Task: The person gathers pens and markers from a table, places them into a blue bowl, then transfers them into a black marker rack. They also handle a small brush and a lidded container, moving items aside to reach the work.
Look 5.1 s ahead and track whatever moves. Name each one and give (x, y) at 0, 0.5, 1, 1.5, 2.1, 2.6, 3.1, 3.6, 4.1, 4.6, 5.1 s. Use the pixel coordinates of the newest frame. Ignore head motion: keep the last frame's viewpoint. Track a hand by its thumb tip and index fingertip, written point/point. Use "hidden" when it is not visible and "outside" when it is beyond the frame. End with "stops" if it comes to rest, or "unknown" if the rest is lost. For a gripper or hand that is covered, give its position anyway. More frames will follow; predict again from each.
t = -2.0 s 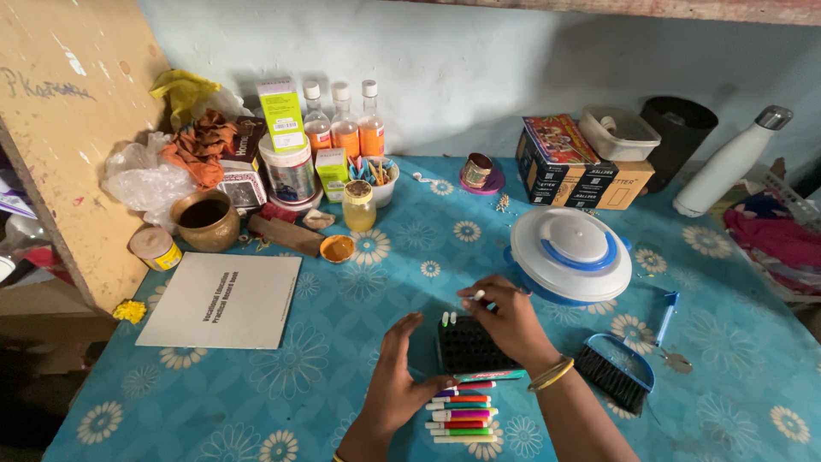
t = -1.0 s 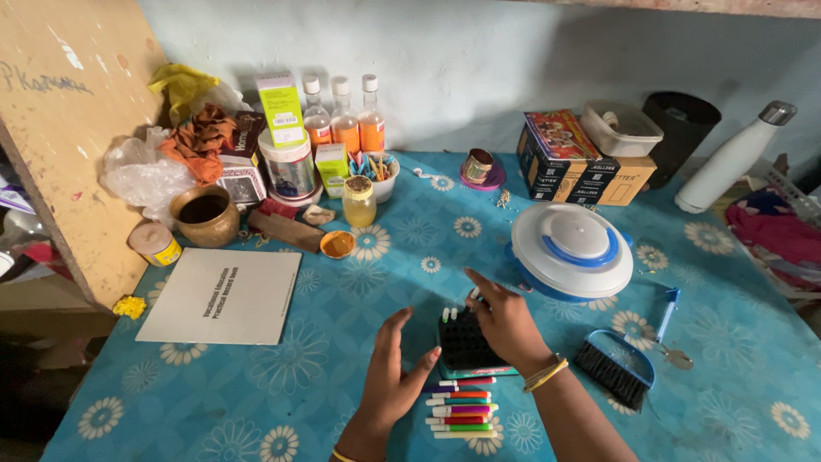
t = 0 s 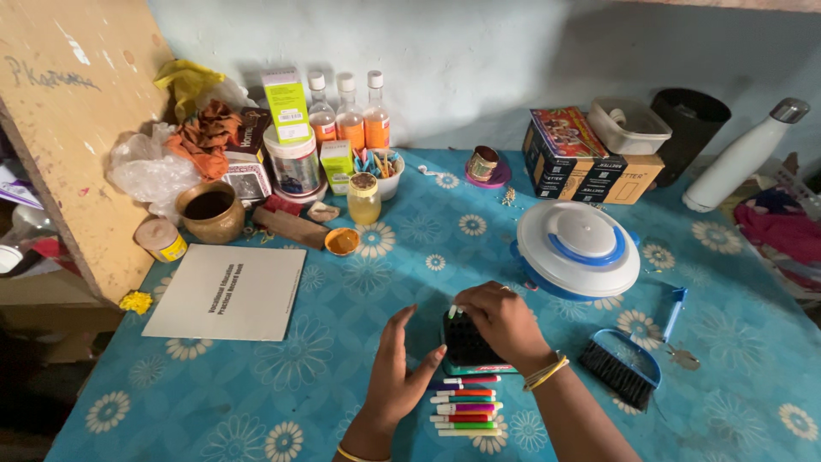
left hand: (443, 348)/(414, 305) (442, 347)/(413, 305) (442, 346)/(413, 305) (442, 346)/(413, 305) (442, 346)/(415, 305) (442, 347)/(417, 307) (452, 366)/(444, 334) (452, 367)/(451, 345) (452, 368)/(451, 347) (455, 372)/(452, 351) (457, 373)/(452, 352)
right hand: (466, 309)/(456, 298) (485, 317)/(454, 295) (494, 320)/(462, 292) (476, 323)/(456, 301) (478, 312)/(461, 294) (473, 307)/(469, 299) (467, 308)/(465, 299) (468, 308)/(467, 300) (463, 311)/(464, 302) (469, 314)/(463, 311) (469, 313)/(463, 313)

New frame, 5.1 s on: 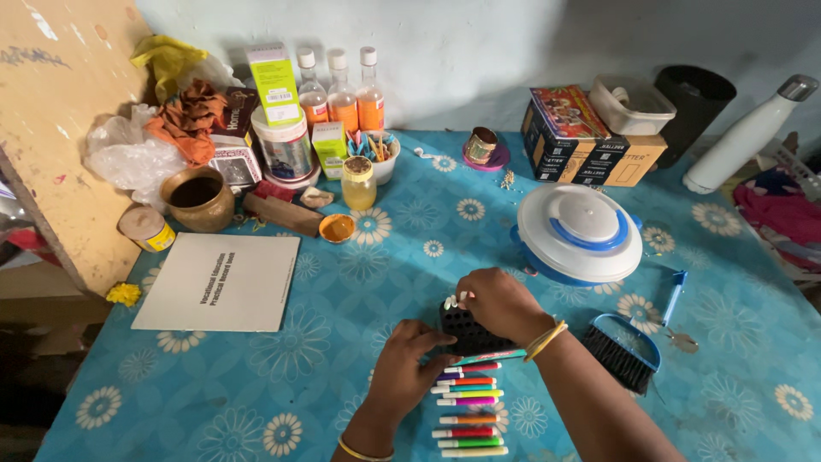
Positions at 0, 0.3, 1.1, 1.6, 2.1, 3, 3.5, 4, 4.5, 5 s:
green marker: (471, 443) hidden hidden hidden hidden hidden hidden hidden (486, 429) (479, 428)
red marker: (466, 434) (466, 434) (466, 434) (466, 434) (466, 434) (466, 434) (466, 434) (483, 427) (494, 422) (494, 424)
orange-brown marker: (470, 420) (470, 420) (470, 420) (470, 420) (470, 420) (470, 420) (470, 420) (478, 416) (485, 413) (488, 414)
left hand: (456, 361)/(451, 340) (452, 358)/(441, 331) (448, 373)/(428, 358) (452, 371)/(428, 353) (453, 370)/(430, 353) (453, 369)/(431, 359) (452, 361)/(432, 357) (449, 349)/(429, 351) stops
right hand: (468, 299)/(462, 300) (455, 306)/(447, 290) (451, 302)/(447, 292) (459, 299)/(461, 290) (458, 295)/(459, 291) (463, 300)/(453, 293) (481, 316)/(483, 293) outside/(458, 444) (475, 446)/(482, 402) (484, 438)/(481, 410)

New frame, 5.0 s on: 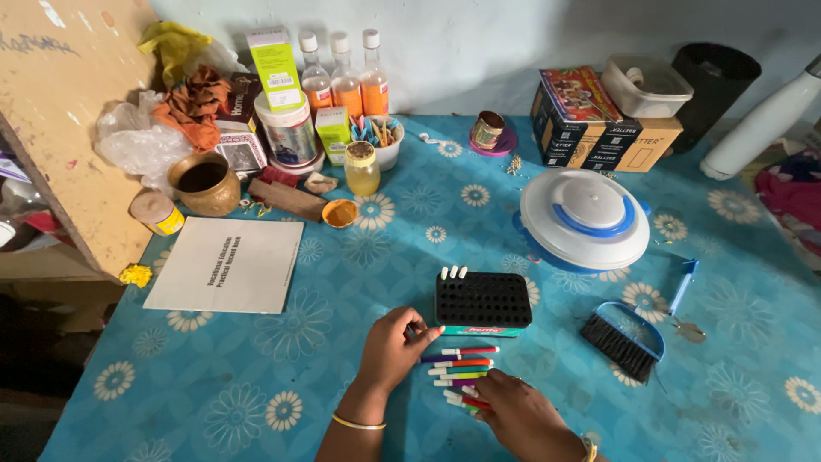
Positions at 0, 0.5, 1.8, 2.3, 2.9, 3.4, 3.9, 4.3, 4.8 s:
green marker: (472, 409) (502, 367) (467, 272) stops
red marker: (471, 402) (514, 353) hidden hidden (486, 248) (483, 252) (476, 269) stops
orange-brown marker: (478, 395) hidden hidden hidden (491, 257) (489, 260) (487, 254) (489, 264) (502, 251)
right hand: (479, 419)/(477, 392) (501, 373)/(500, 342) (472, 266)/(469, 263) (470, 267)/(470, 262) (478, 260)/(483, 261) (477, 265)/(477, 260) (476, 268)/(478, 259) (483, 269)/(482, 260) (496, 254)/(493, 241)

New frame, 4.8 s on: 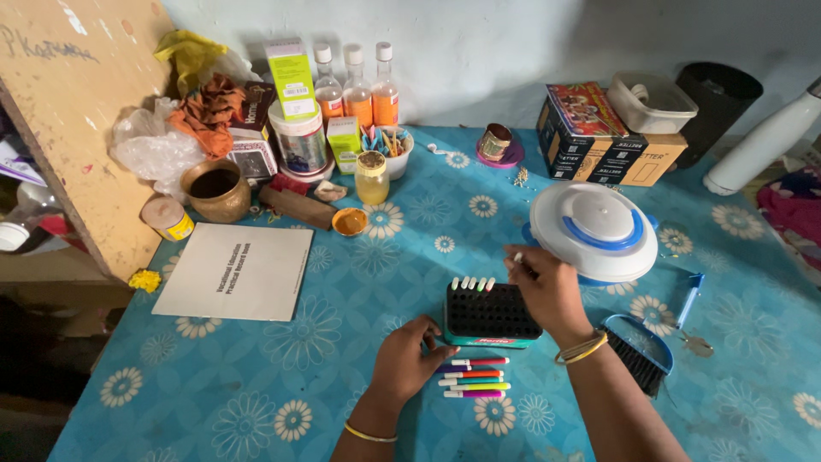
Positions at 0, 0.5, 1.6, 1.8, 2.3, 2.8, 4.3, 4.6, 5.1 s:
orange-brown marker: (514, 263) (499, 286) stops
purple marker: (452, 368) (452, 368) (429, 368) (456, 344) (527, 280) (511, 277) (505, 283) stops
maroon marker: (481, 361) (481, 361) (481, 361) (481, 361) (481, 361) (481, 361) hidden hidden (535, 273)
left hand: (455, 352)/(435, 336) (456, 353)/(437, 336) (430, 318)/(421, 323) (422, 313)/(414, 322) (420, 310)/(415, 322) (425, 314)/(418, 325) stops
right hand: (509, 266)/(505, 253) (504, 279)/(494, 262) (439, 382)/(428, 369) (431, 386)/(421, 375) (533, 279)/(538, 267) (518, 274)/(519, 253) (472, 377)/(461, 356) (480, 374)/(472, 361) (542, 265)/(551, 253)

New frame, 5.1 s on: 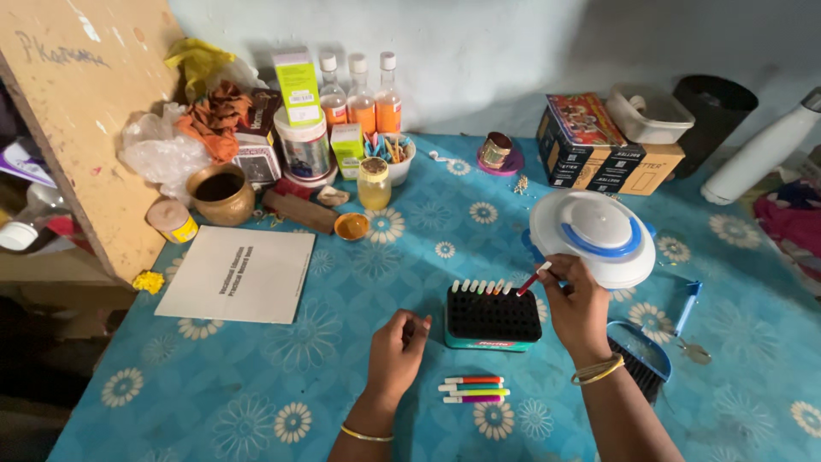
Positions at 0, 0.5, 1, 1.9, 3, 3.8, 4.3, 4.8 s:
maroon marker: (534, 278) (515, 289) stops
magenta marker: (475, 399) (475, 399) (475, 399) (541, 283) (522, 287) stops
right hand: (541, 270)/(550, 258) (522, 290)/(518, 279) (482, 373)/(482, 364) (543, 285)/(549, 259) (534, 284)/(529, 269) (539, 300)/(526, 274) (528, 304)/(526, 295) (470, 414)/(467, 392)

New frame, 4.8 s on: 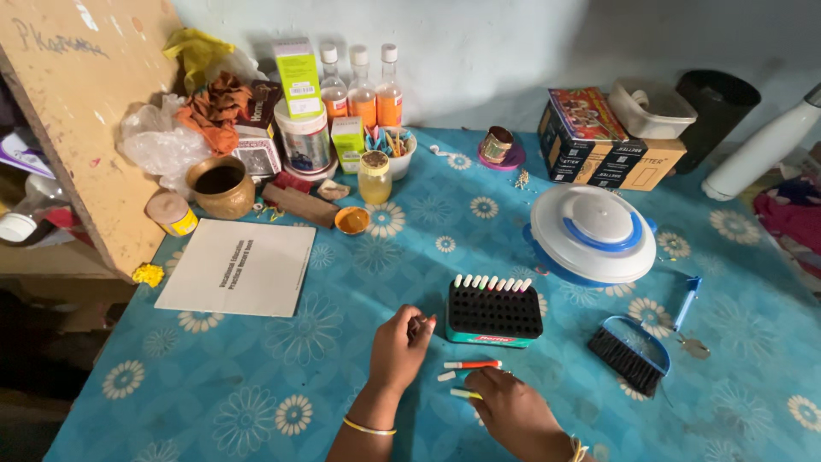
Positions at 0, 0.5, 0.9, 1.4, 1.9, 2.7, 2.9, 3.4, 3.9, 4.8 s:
neon yellow marker: (475, 395) (564, 294) (550, 273) (549, 275) (548, 275) (536, 284) stops
bright orange marker: (473, 364) (473, 364) (473, 364) (473, 364) (473, 364) (473, 364) (473, 364) (473, 364) (466, 357) (471, 274)
right hand: (473, 407)/(469, 385) (568, 298)/(570, 282) (556, 271)/(561, 265) (554, 275)/(563, 271) (549, 274)/(557, 269) (541, 283)/(544, 270) (542, 284)/(543, 274) (545, 289)/(539, 271) (472, 370)/(465, 358) (480, 280)/(482, 255)

